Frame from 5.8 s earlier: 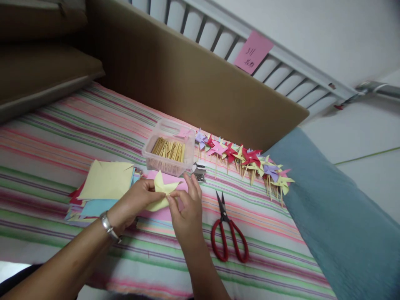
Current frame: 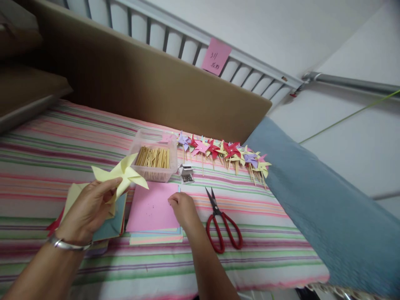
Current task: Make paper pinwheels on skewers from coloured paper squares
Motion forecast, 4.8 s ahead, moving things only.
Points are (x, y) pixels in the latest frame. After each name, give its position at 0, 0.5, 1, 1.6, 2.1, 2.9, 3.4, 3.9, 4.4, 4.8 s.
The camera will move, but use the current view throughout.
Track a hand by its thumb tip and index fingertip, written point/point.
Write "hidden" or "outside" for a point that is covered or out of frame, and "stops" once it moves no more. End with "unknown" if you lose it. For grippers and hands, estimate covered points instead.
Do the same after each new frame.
yellow paper pinwheel: hidden hidden (125, 177) (137, 183) (155, 195) (154, 197) stops
right hand: (172, 200)/(168, 206) (175, 203)/(167, 205) (172, 207)/(167, 209) (176, 193)/(172, 195) (161, 202)/(157, 205) (162, 201)/(159, 203) (162, 203)/(162, 204) (162, 203)/(162, 204) (161, 203)/(163, 204) (162, 203)/(165, 205)

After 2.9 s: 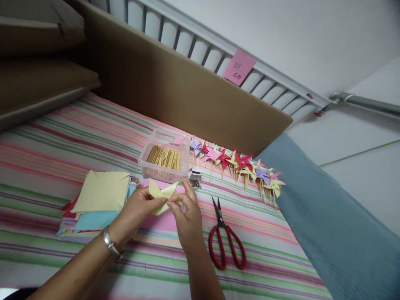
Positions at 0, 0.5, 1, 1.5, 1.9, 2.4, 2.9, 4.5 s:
right hand: (171, 202)/(168, 203) (171, 204)/(171, 205) (171, 203)/(171, 204) (170, 203)/(172, 205) (172, 203)/(174, 206) stops

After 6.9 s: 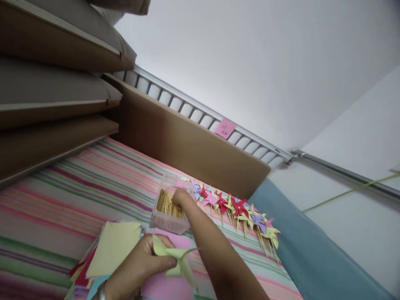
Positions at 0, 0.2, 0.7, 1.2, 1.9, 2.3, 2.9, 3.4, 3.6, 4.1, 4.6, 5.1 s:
yellow paper pinwheel: (177, 259) (173, 253) (179, 258) (221, 286) (205, 265) (204, 266) (204, 266) (205, 267) (204, 267) (204, 267) (205, 265) (204, 262)
wooden skewer: hidden hidden (201, 227) (216, 251) (203, 256) (205, 256) (203, 256) (204, 257) (203, 257) (203, 255) (205, 255) hidden
left hand: (177, 260)/(175, 257) (174, 256)/(170, 251) (181, 258)/(175, 259) (218, 278)/(218, 284) (202, 260)/(207, 261) (200, 259)/(206, 261) (199, 260)/(205, 260) (199, 259)/(207, 262) (199, 258)/(207, 261) (199, 256)/(203, 259) (200, 258)/(201, 260) (202, 257)/(201, 261)
right hand: (170, 196)/(173, 194) (167, 199)/(170, 199) (201, 219)/(197, 217) (219, 256)/(216, 255) (207, 260)/(205, 257) (207, 260)/(206, 257) (206, 262)/(205, 257) (205, 262)/(205, 258) (205, 262)/(205, 258) (205, 262)/(206, 257) (208, 260)/(209, 255) (208, 260)/(204, 255)

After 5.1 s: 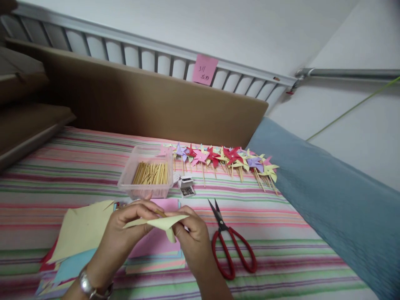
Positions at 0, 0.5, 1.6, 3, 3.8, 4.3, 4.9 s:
yellow paper pinwheel: (162, 223) (161, 222) (136, 189) (145, 181) (141, 187) (135, 208) (135, 210)
wooden skewer: hidden hidden (157, 215) (161, 209) (160, 212) (163, 223) (160, 221)
small metal thumbtack: hidden hidden (139, 189) (145, 181) (141, 187) (137, 207) (137, 208)
left hand: (159, 219)/(157, 223) (157, 219)/(154, 224) (119, 191)/(110, 170) (127, 195)/(124, 184) (119, 193)/(117, 179) (123, 206)/(124, 206) (127, 213)/(128, 215)
right hand: (170, 220)/(163, 216) (170, 222)/(161, 222) (162, 224)/(160, 229) (165, 221)/(165, 225) (164, 222)/(165, 226) (172, 229)/(170, 233) (172, 230)/(170, 233)

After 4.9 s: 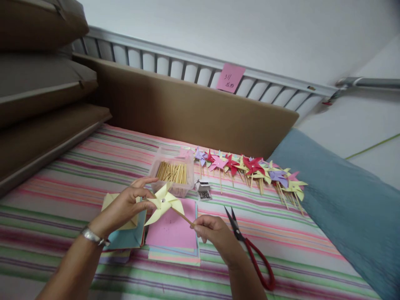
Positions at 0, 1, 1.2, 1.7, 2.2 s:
yellow paper pinwheel: (163, 202) (175, 179) (175, 178) (171, 183) (170, 183)
wooden skewer: (182, 216) (188, 201) (187, 200) (186, 205) (185, 205)
small metal thumbtack: (163, 201) (175, 178) (174, 178) (171, 183) (170, 183)
left hand: (158, 203)/(158, 205) (167, 194)/(166, 191) (169, 196)/(169, 193) (150, 184)/(152, 173) (151, 187)/(153, 183)
right hand: (194, 226)/(192, 229) (195, 212)/(193, 215) (194, 212)/(191, 215) (193, 214)/(192, 217) (193, 215)/(191, 218)

